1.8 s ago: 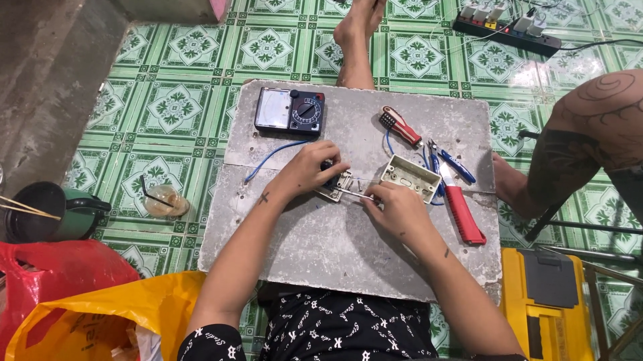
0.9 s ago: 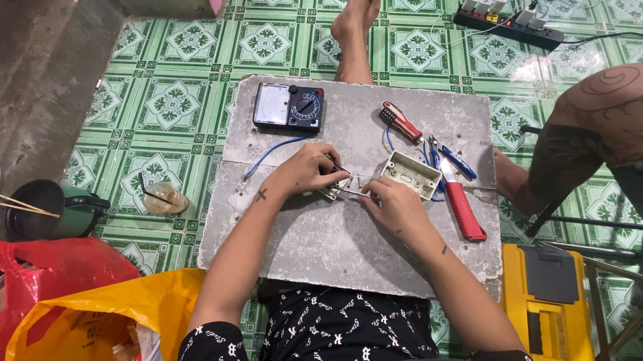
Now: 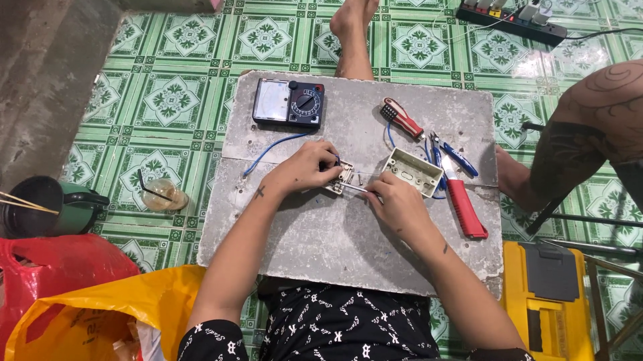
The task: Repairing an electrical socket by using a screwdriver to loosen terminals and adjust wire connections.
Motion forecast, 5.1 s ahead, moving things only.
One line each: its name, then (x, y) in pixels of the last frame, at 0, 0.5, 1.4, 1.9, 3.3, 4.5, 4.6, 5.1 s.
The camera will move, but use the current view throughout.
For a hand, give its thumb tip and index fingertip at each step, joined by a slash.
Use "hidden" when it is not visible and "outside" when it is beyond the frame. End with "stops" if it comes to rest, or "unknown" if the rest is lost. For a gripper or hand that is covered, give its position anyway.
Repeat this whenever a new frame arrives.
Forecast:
thin metal screwdriver: (372, 194) (373, 190) (377, 178) (379, 173) (372, 192) (374, 189) (372, 189) (369, 191)
left hand: (340, 170)/(321, 178) (343, 164)/(330, 176) (349, 155)/(335, 170) (343, 168)/(333, 170) (331, 186)/(315, 181) (340, 186)/(326, 177) stops
right hand: (368, 196)/(369, 192) (370, 195)/(371, 189) (375, 182)/(373, 175) (378, 176)/(378, 169) (371, 195)/(372, 190) stops

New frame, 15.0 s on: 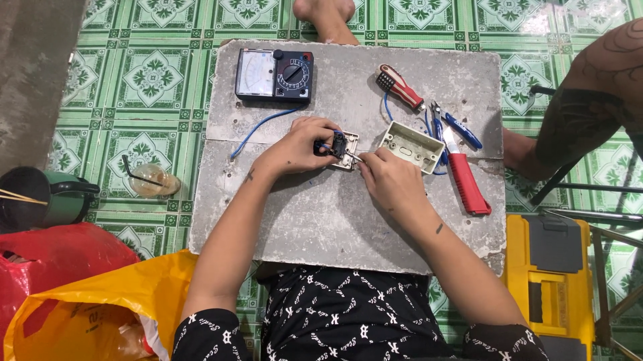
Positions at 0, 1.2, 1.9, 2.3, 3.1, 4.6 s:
white electrical socket with blue wires: (339, 148) (339, 126) (323, 136) (313, 157) (297, 128) (314, 147)
thin metal screwdriver: (382, 168) (390, 171) (383, 181) (380, 181) (404, 159) hidden
cream plastic socket box: (412, 147) (412, 147) (412, 147) (412, 147) (412, 147) (483, 100)
left hand: (336, 163)/(322, 154) (346, 142)/(340, 146) (321, 149)/(315, 141) (333, 154)/(320, 136) (354, 161)/(355, 155) (306, 168)/(332, 132)
right hand: (363, 166)/(363, 158) (361, 169)/(363, 159) (359, 184)/(355, 177) (359, 180)/(358, 173) (385, 159)/(387, 156) (470, 119)/(481, 115)

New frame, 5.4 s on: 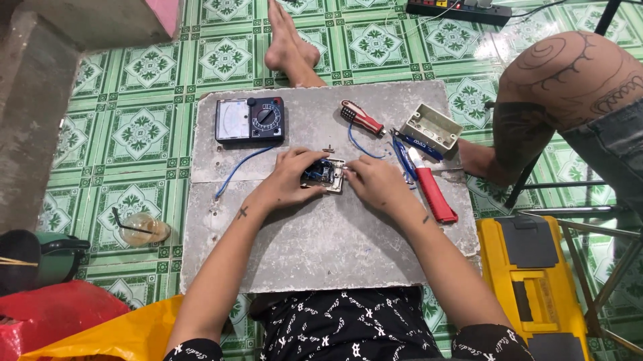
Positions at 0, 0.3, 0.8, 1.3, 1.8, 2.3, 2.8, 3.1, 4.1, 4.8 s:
white electrical socket with blue wires: (323, 174) (323, 179) (324, 181) (319, 187) stops
left hand: (325, 193)/(327, 156) (327, 182)/(327, 165) (326, 172)/(317, 171) (322, 173)/(305, 177) stops
right hand: (350, 175)/(349, 169) (348, 175)/(347, 170) (349, 179)/(348, 173) (346, 181)/(345, 176) (342, 185)/(340, 180) stops

